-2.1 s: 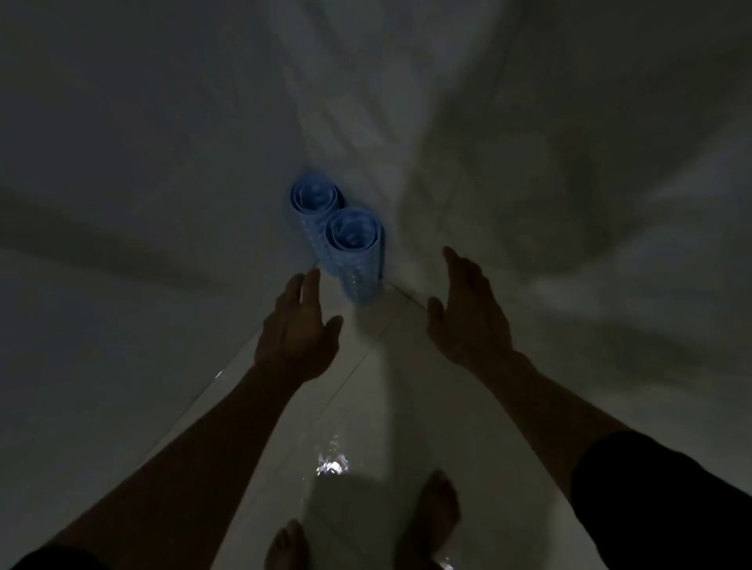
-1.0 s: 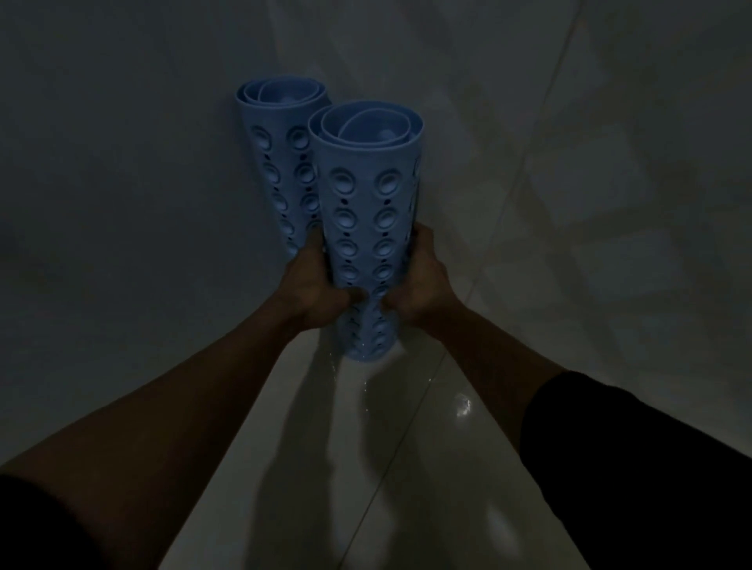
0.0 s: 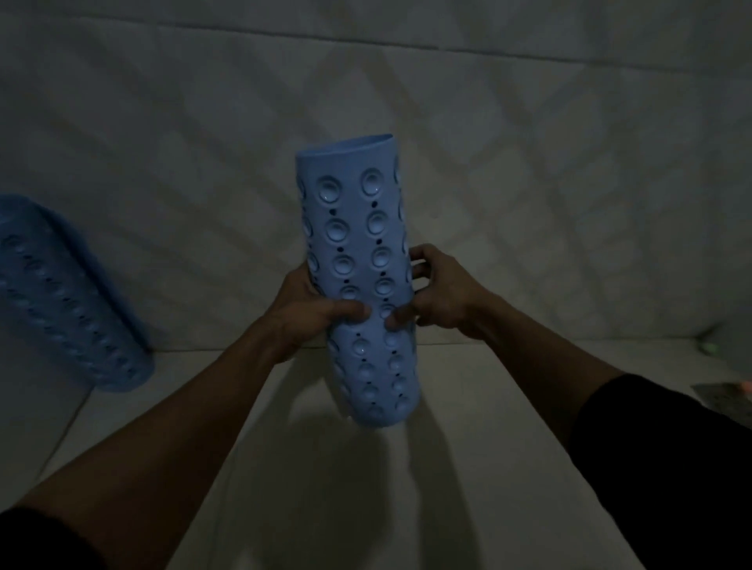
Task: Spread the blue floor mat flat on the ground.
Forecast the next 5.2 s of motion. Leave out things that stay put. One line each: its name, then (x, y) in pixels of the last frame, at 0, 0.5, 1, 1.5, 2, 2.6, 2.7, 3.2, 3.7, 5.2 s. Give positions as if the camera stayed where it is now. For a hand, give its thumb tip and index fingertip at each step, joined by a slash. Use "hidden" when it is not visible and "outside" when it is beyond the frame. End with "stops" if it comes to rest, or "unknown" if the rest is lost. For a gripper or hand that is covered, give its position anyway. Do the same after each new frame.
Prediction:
blue suction-cup floor mat: (362, 282) (522, 357) (588, 410) (614, 449) (595, 450) (574, 453) (571, 454) (549, 455) (528, 465) (498, 465)
left hand: (367, 315)/(358, 272) (535, 364)/(522, 337) (614, 390)/(571, 368) (642, 421)/(576, 406) (612, 429)/(567, 414) (581, 449)/(542, 441) (574, 454)/(542, 448) (544, 473)/(544, 475) (508, 469)/(498, 475) (393, 536)/(358, 504)
right hand: (386, 325)/(399, 264) (559, 384)/(545, 331) (613, 394)/(595, 383) (642, 422)/(627, 420) (618, 424)/(615, 421) (598, 443)/(601, 426) (594, 444)/(596, 429) (557, 455)/(566, 425) (523, 445)/(524, 423) (382, 459)/(381, 429)

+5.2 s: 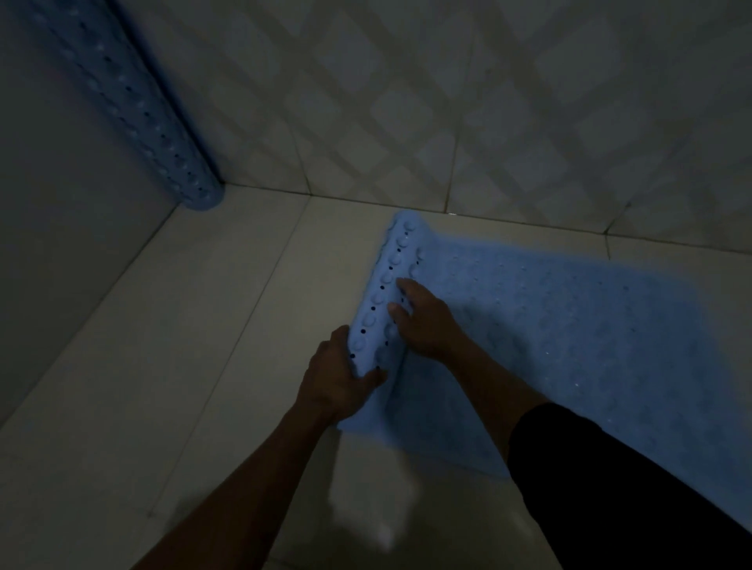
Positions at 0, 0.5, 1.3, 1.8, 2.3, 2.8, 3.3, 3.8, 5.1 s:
blue suction-cup floor mat: (535, 353) (469, 340) (486, 342) (482, 331) stops
left hand: (382, 375)/(358, 340) (327, 348)/(311, 322) (296, 350)/(276, 310) (364, 268)/(356, 241) (363, 274)/(359, 244) (361, 275)/(361, 250) (362, 275)/(357, 261) (350, 370)/(337, 329) (570, 415)/(555, 363)
right hand: (391, 305)/(401, 282) (343, 301)/(337, 277) (367, 323)/(358, 289) (399, 266)/(410, 237) (396, 271)/(406, 243) (397, 271)/(405, 249) (397, 271)/(403, 250) (372, 388)/(384, 344) (614, 416)/(644, 381)

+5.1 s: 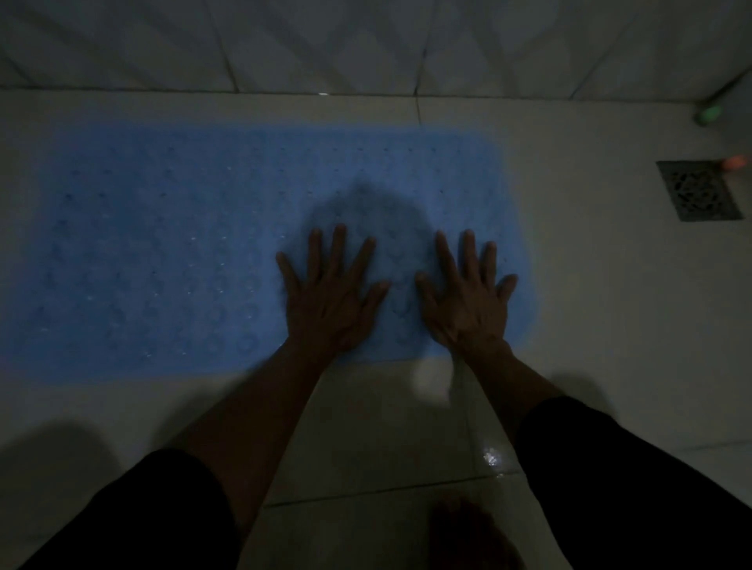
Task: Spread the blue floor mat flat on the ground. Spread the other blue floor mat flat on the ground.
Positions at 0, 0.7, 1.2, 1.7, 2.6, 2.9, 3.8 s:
left hand: (384, 285)/(368, 239) (394, 278)/(380, 235) (386, 175)/(372, 138) (388, 175)/(367, 134) (389, 175)/(369, 136) (343, 214)/(332, 174) outside
right hand: (422, 275)/(446, 236) (419, 275)/(429, 245) (422, 173)/(441, 138) (415, 170)/(438, 138) (415, 168)/(436, 141) (391, 196)/(408, 167) outside

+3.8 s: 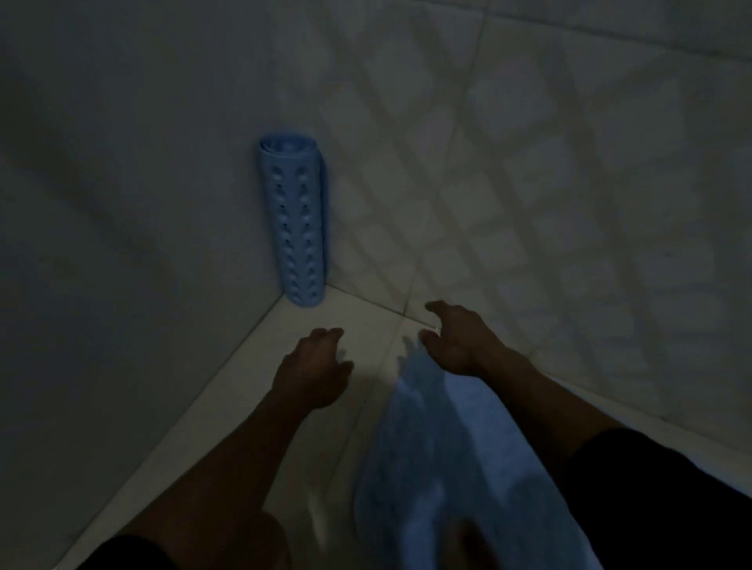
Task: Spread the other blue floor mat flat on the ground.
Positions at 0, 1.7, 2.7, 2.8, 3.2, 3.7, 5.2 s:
blue suction-cup floor mat: (297, 223) (304, 241) (624, 323) (661, 342) outside outside outside
left hand: (351, 362)/(338, 328) (309, 236)/(278, 210) (651, 239)/(595, 213) (698, 257)/(629, 234) outside outside outside
right hand: (419, 332)/(430, 302) (306, 240)/(336, 205) (627, 326)/(649, 310) (663, 337)/(681, 329) outside outside outside

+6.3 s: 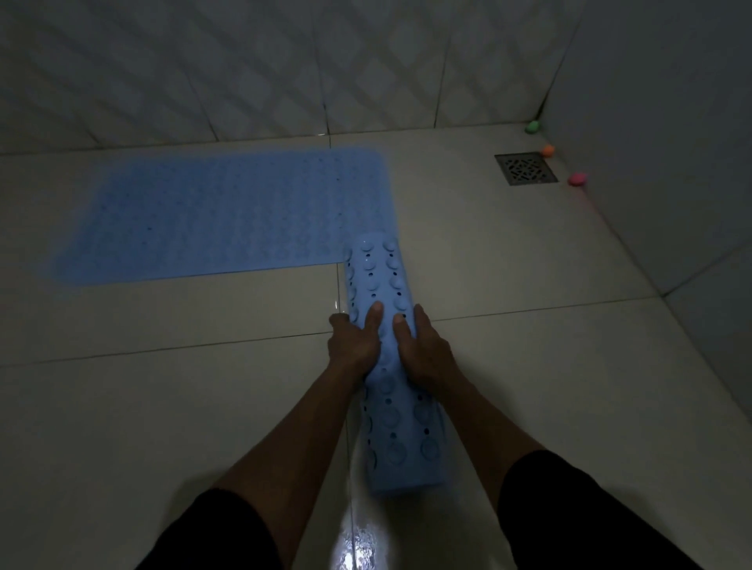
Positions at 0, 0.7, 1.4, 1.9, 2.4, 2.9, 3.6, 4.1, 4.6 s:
blue suction-cup floor mat: (390, 355) (376, 361) (344, 365) (306, 370) (280, 374) (273, 372) (258, 371) (233, 364) (217, 365)
left hand: (386, 296)/(364, 317) (359, 304)/(338, 315) (335, 322)/(312, 329) (273, 325)/(263, 337) (208, 335)/(205, 346) (175, 329)/(183, 335) (113, 347)/(116, 355) (89, 380)/(65, 373) (16, 389)/(18, 387)
right hand: (399, 313)/(401, 304) (405, 328)/(404, 314) (352, 339)/(361, 318) (313, 337)/(322, 319) (221, 351)/(254, 330) (195, 343)/(222, 325) (140, 349)/(173, 313) (99, 349)/(105, 325) (96, 376)/(97, 341)

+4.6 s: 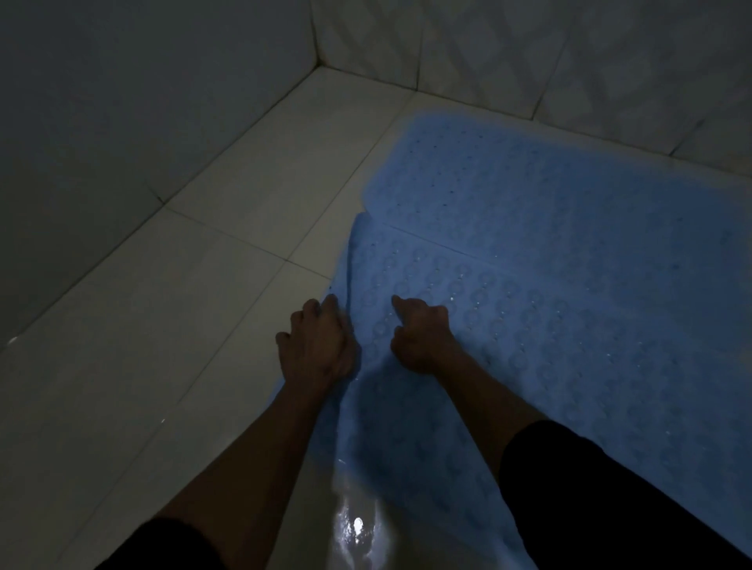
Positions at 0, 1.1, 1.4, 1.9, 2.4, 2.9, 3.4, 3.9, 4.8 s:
blue suction-cup floor mat: (529, 394) (507, 388) stops
left hand: (345, 313)/(336, 306) (391, 294)/(376, 254) (391, 296)/(377, 256) (391, 293)/(377, 255) (364, 349)/(337, 310) (357, 373)/(331, 331) (460, 441)/(440, 383) (617, 521)/(602, 452) (644, 380)/(615, 328)
right hand: (394, 330)/(397, 293) (405, 291)/(418, 254) (404, 291)/(416, 256) (405, 290)/(413, 260) (395, 359)/(406, 317) (386, 403)/(398, 360) (485, 464)/(494, 415) (650, 544)/(688, 498) (679, 395)/(709, 363)

